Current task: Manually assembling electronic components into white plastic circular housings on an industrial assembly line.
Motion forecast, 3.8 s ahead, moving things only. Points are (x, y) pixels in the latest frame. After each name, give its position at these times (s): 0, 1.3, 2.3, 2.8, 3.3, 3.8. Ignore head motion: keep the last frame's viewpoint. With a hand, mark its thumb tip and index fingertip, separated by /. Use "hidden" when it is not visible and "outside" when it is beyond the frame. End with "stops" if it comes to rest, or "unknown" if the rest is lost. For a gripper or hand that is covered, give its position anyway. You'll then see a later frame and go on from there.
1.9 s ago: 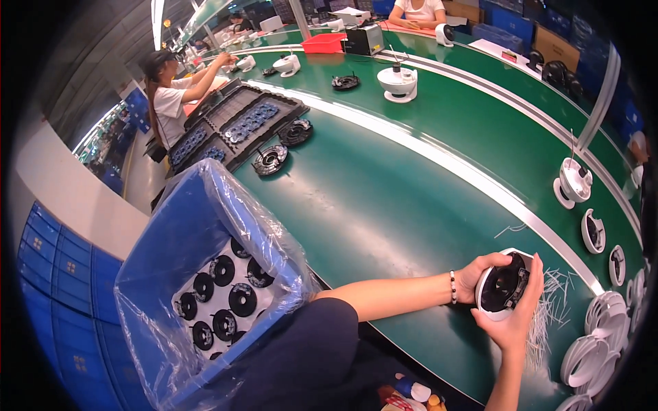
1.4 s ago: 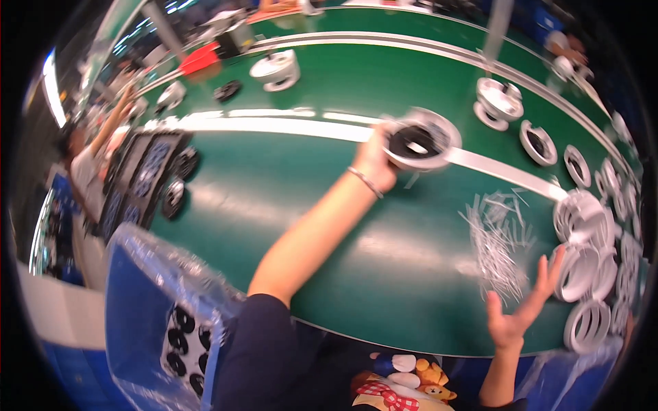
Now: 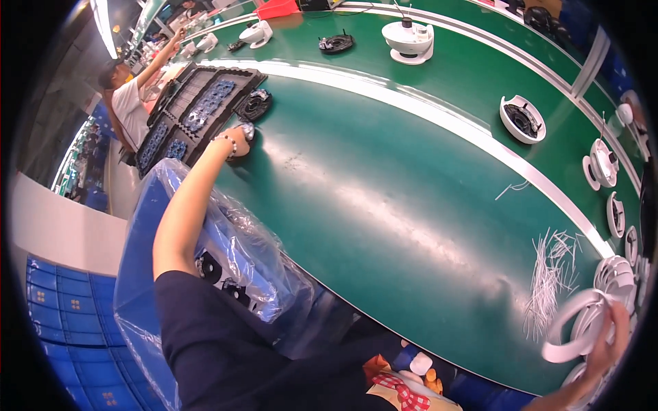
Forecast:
black disc with circuit board: (245, 136) (513, 172) (520, 247) (517, 245) (534, 152) (563, 147)
white plastic ring housing: (576, 325) (481, 278) (515, 245) (513, 243) (533, 152) (564, 148)
white plastic ring housing: hidden (587, 325) (587, 325) (587, 325) (587, 325) (585, 339)
left hand: (241, 143)/(241, 134) (506, 152)/(505, 143) (513, 197)/(538, 224) (519, 221)/(533, 223) (520, 115)/(528, 127) (513, 101)/(510, 98)
right hand: (611, 318)/(616, 309) (464, 307)/(514, 249) (492, 274)/(556, 229) (484, 267)/(550, 228) (574, 319)/(599, 309) (571, 348)/(575, 350)

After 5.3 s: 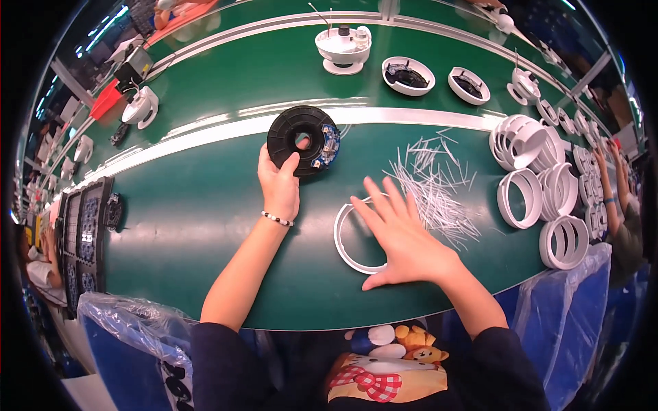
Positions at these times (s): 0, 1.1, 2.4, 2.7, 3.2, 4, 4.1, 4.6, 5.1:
black disc with circuit board: (303, 141) (342, 204) (331, 82) (368, 79) stops
white plastic ring housing: (367, 234) (345, 205) (334, 82) (368, 80) stops
black disc with circuit board: (114, 212) (114, 212) (114, 212) (114, 212) (144, 178) (268, 181) (276, 180) (391, 171) (369, 189)
white plastic ring housing: (518, 198) (518, 198) (524, 200) (524, 204) (529, 201) (375, 231) (373, 234) (403, 168) (372, 190)
left hand: (295, 152)/(282, 134) (319, 174)/(354, 166) (307, 66)/(317, 70) (162, 115)/(156, 111) (141, 192)/(144, 185) (258, 174)/(240, 156) (263, 169)/(252, 159) (358, 153)/(369, 139) (337, 161)/(370, 156)
right hand: (372, 274)/(360, 197) (351, 248)/(377, 153) (513, 226)/(519, 217) (516, 221)/(521, 220) (516, 239)/(521, 234) (373, 266)/(382, 185) (372, 268)/(383, 188) (376, 205)/(431, 137) (359, 236)/(393, 148)

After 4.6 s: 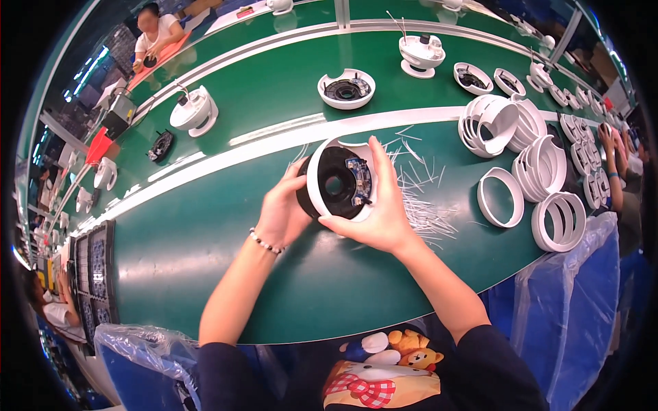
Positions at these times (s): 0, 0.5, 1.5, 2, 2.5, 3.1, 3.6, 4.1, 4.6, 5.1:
black disc with circuit board: (334, 185) (321, 207) (308, 145) (459, 90) stops
white plastic ring housing: (344, 180) (325, 209) (309, 142) (459, 90) stops
black disc with circuit board: (160, 145) (160, 145) (160, 145) (160, 145) (203, 117) (230, 195) (262, 179) (286, 167) (322, 200) (334, 205)
white plastic ring housing: (501, 197) (501, 197) (501, 197) (509, 203) (481, 210) (330, 266) (323, 273) (333, 231) (326, 200) (335, 205)
left hand: (304, 173)/(319, 155) (292, 182)/(322, 171) (276, 128)/(296, 124) (275, 83)/(269, 80) (217, 135)/(208, 133) (228, 178)/(211, 160) (260, 161)/(253, 152) (283, 151)/(276, 143) (282, 164)/(337, 163) (306, 185)/(335, 169)
right hand: (330, 219)/(378, 140) (321, 251)/(336, 161) (397, 220)/(418, 160) (508, 234)/(511, 229) (462, 254)/(467, 245) (327, 316)/(316, 253) (324, 306)/(335, 227) (333, 271)/(362, 183) (323, 244)/(357, 151) (324, 241)/(358, 163)

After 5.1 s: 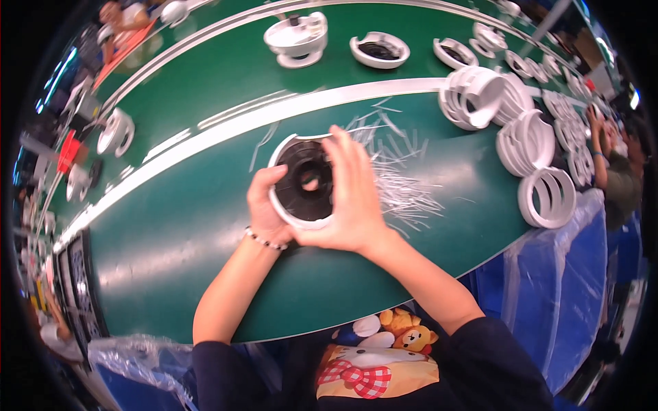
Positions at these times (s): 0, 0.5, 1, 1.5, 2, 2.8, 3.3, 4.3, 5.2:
black disc with circuit board: (307, 181) (255, 89) (262, 94) stops
white plastic ring housing: (308, 182) (255, 89) (262, 94) stops
white plastic ring housing: (481, 98) (489, 100) (507, 107) (488, 113) (409, 174) (367, 195) (350, 215) (330, 232) (338, 224)
black disc with circuit board: hidden hidden hidden (194, 360) (203, 347) (211, 340) (227, 381) (139, 263) (139, 263)
black disc with circuit board: hidden hidden hidden (219, 360) (219, 360) (221, 342) (210, 366) (123, 242) (123, 239)
left hand: (278, 163)/(308, 145) (212, 100)/(227, 93) (216, 81)/(204, 80) (136, 376)/(138, 372) (206, 347)/(206, 359) (220, 344)/(222, 346) (201, 364)/(207, 366) (113, 238)/(110, 249) (210, 380)/(218, 381)
right hand: (301, 222)/(332, 137) (489, 126)/(497, 109) (524, 92)/(523, 85) (479, 91)/(475, 80) (406, 144)/(391, 139) (357, 164)/(352, 161) (347, 178)/(341, 175) (332, 195)/(328, 192) (335, 187)/(329, 184)

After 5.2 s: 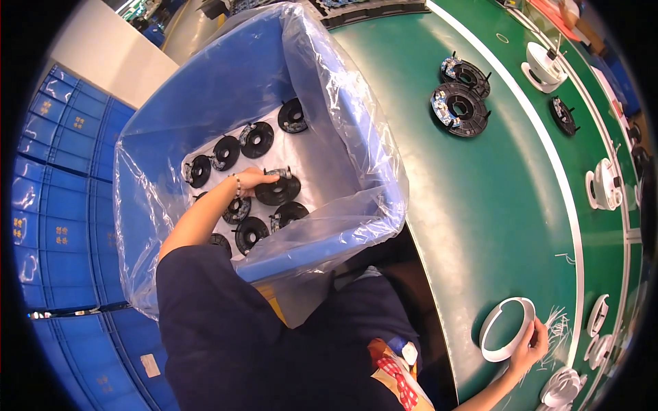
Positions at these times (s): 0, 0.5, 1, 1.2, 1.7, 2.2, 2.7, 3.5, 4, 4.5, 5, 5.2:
black disc with circuit board: (278, 187) (289, 196) (277, 173) (284, 177) (250, 195) (306, 26) (357, 69) (393, 71) stops
black disc with circuit board: (290, 217) hidden hidden hidden (276, 149) outside (384, 43) (427, 47) stops
black disc with circuit board: (562, 115) (562, 115) (562, 115) (562, 115) (562, 115) (562, 115) (562, 115) (595, 212) (588, 217) (597, 206) (497, 199) (494, 200)
black disc with circuit board: (256, 140) (256, 140) (256, 140) (256, 140) (256, 140) (256, 140) (256, 140) (256, 140) (256, 140) (263, 144) (288, 155) (247, 152)
left hand: (277, 174)/(275, 179) (296, 200)/(287, 198) (270, 163)/(261, 164) (283, 174)/(270, 178) (267, 141)/(254, 144) outside (378, 28)/(355, 22) outside (241, 82)/(242, 75) (280, 122)/(266, 118) (282, 117)/(274, 128) (281, 110)/(271, 114)
right hand: (533, 324)/(535, 318) (532, 325)/(533, 322) (527, 327)/(530, 324) (529, 329)/(531, 326) (527, 330)/(529, 327) (529, 329)/(531, 326) (521, 329)/(524, 327) (586, 229)/(593, 221) (587, 213)/(597, 204) (589, 217)/(590, 203) (473, 239)/(470, 220) (479, 249)/(476, 224)

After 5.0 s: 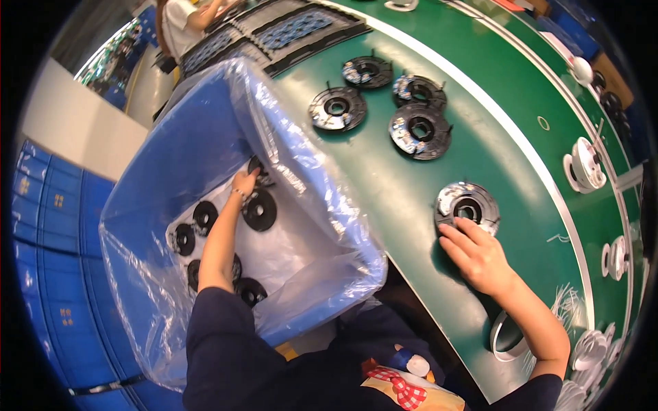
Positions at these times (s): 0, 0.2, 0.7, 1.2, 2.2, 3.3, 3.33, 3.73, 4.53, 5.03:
white plastic ring housing: (511, 334) (511, 334) (516, 324) (514, 329) (564, 309) (545, 298) (546, 297) (556, 292) (559, 311) (554, 324)
black disc with circuit board: (258, 209) (218, 217) (125, 174) (440, 127) (477, 149) stops
black disc with circuit board: (260, 171) (247, 174) (203, 43) (488, 105) (567, 299) (553, 304) (554, 303) (568, 305) (566, 316) (560, 328)
left hand: (242, 174)/(238, 185) (239, 168)/(231, 174) (147, 38)/(151, 29) (469, 84)/(453, 92) (541, 308)/(562, 267) (550, 242)/(557, 280) (552, 243)/(558, 282) (556, 250)/(562, 261) (571, 272)/(557, 284) (559, 286)/(553, 299)
right hand: (452, 257)/(444, 241) (460, 264)/(451, 243) (485, 350)/(518, 306) (487, 359)/(526, 310) (558, 320)/(576, 306) (519, 320)/(571, 281) (519, 320)/(572, 281) (527, 304)/(582, 292) (550, 334)/(567, 327) (548, 340)/(568, 335)

